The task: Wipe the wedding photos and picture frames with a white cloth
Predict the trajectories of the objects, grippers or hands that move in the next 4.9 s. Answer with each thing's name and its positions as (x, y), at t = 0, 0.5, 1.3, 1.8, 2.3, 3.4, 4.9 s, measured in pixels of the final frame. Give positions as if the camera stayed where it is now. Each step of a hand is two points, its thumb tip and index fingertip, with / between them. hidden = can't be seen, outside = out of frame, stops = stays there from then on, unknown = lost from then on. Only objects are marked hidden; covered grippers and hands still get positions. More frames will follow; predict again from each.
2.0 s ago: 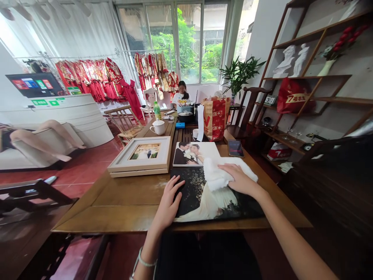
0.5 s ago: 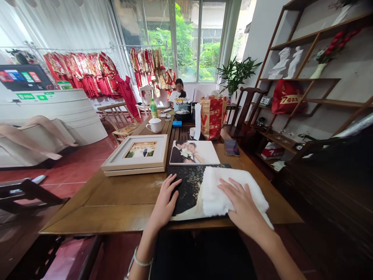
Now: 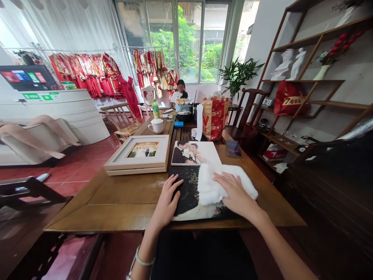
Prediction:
white cloth: (225, 184) (227, 203) (213, 183) (214, 215) (204, 180) (202, 196) (202, 178)
left hand: (178, 191)/(184, 181) (178, 191)/(185, 181) (178, 191)/(185, 181) (178, 191)/(184, 181) (178, 192)/(184, 183) (175, 185)/(171, 171) (176, 185)/(175, 173)
right hand: (229, 200)/(212, 182) (235, 228)/(211, 202) (214, 199)/(200, 183) (225, 244)/(198, 214) (203, 194)/(191, 177) (199, 215)/(186, 193) (199, 191)/(189, 176)

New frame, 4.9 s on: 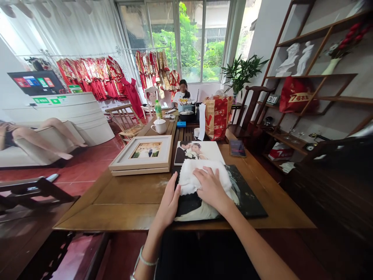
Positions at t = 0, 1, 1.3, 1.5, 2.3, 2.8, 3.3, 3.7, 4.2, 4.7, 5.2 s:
white cloth: (205, 178) (213, 201) (221, 210) (219, 175) (229, 176) (241, 216) (231, 172) (232, 216) (225, 183) (228, 182) (240, 200)
right hand: (203, 191)/(192, 176) (217, 221)/(199, 197) (229, 230)/(206, 208) (219, 188)/(207, 173) (233, 189)/(220, 170) (255, 236)/(226, 204) (232, 184)/(220, 168) (248, 236)/(219, 203) (228, 198)/(213, 176) (238, 199)/(218, 179) (253, 221)/(227, 193)

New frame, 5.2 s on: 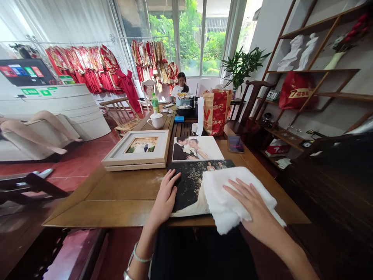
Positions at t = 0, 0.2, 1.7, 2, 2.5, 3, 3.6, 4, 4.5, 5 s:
white cloth: (237, 196) (243, 211) (212, 187) (223, 202) (205, 193) (193, 170) (205, 206) (205, 175) (223, 177) (220, 206)
left hand: (175, 186)/(182, 174) (175, 186)/(182, 174) (175, 186)/(177, 170) (175, 186)/(178, 171) (175, 182)/(174, 168) (176, 183)/(176, 168) (174, 181)/(180, 173) (175, 184)/(180, 173) (173, 186)/(182, 176) (174, 186)/(182, 176)
right hand: (249, 217)/(224, 189) (256, 231)/(228, 201) (220, 207)/(194, 181) (238, 225)/(203, 195) (212, 216)/(185, 189) (197, 185)/(178, 171) (208, 226)/(185, 200) (204, 191)/(191, 173) (226, 192)/(208, 174) (231, 234)/(197, 204)

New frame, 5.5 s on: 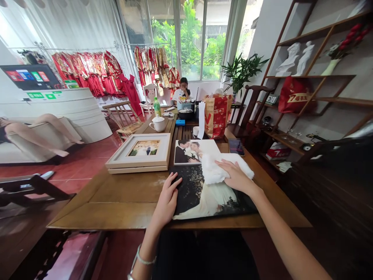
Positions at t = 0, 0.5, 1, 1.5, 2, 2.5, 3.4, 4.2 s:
white cloth: (226, 168) (243, 206) (229, 173) (226, 186) (221, 210) (209, 170) (195, 170) (205, 178)
left hand: (175, 188)/(183, 179) (175, 188)/(183, 179) (175, 189)/(184, 179) (175, 188)/(184, 179) (175, 188)/(184, 179) (175, 188)/(184, 179) (175, 190)/(179, 175) (178, 185)/(177, 170)
right hand: (229, 181)/(213, 165) (256, 229)/(224, 201) (235, 190)/(216, 172) (235, 204)/(211, 184) (231, 229)/(200, 200) (212, 184)/(197, 169) (200, 183)/(182, 172) (203, 193)/(189, 177)

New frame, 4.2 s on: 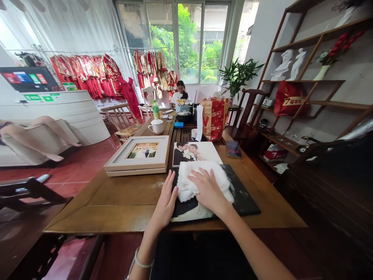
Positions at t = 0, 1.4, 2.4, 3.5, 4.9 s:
white cloth: (203, 180) (214, 196) (218, 172) (231, 174) (231, 179)
left hand: (177, 187)/(175, 172) (178, 191)/(184, 181) stops
right hand: (201, 194)/(187, 179) (217, 214)/(196, 194) (218, 184)/(206, 170) (231, 186)/(218, 171) (234, 193)/(217, 176)

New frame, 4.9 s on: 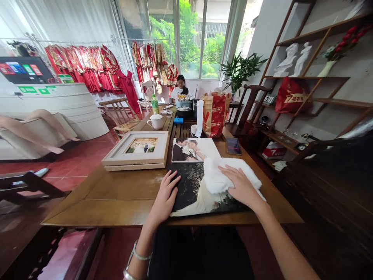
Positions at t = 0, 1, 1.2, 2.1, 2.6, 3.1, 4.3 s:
white cloth: (230, 176) (212, 171) (209, 199) (203, 203) (203, 173) (215, 210) hidden
left hand: (176, 187)/(183, 177) (176, 186)/(183, 177) (176, 185)/(183, 176) (175, 183)/(178, 171) (177, 185)/(182, 174) (178, 187)/(183, 177) (177, 187)/(184, 177)
right hand: (232, 190)/(216, 173) (211, 186)/(198, 170) (213, 222)/(190, 196) (208, 227)/(184, 200) (202, 185)/(190, 171) (227, 236)/(197, 206) unknown

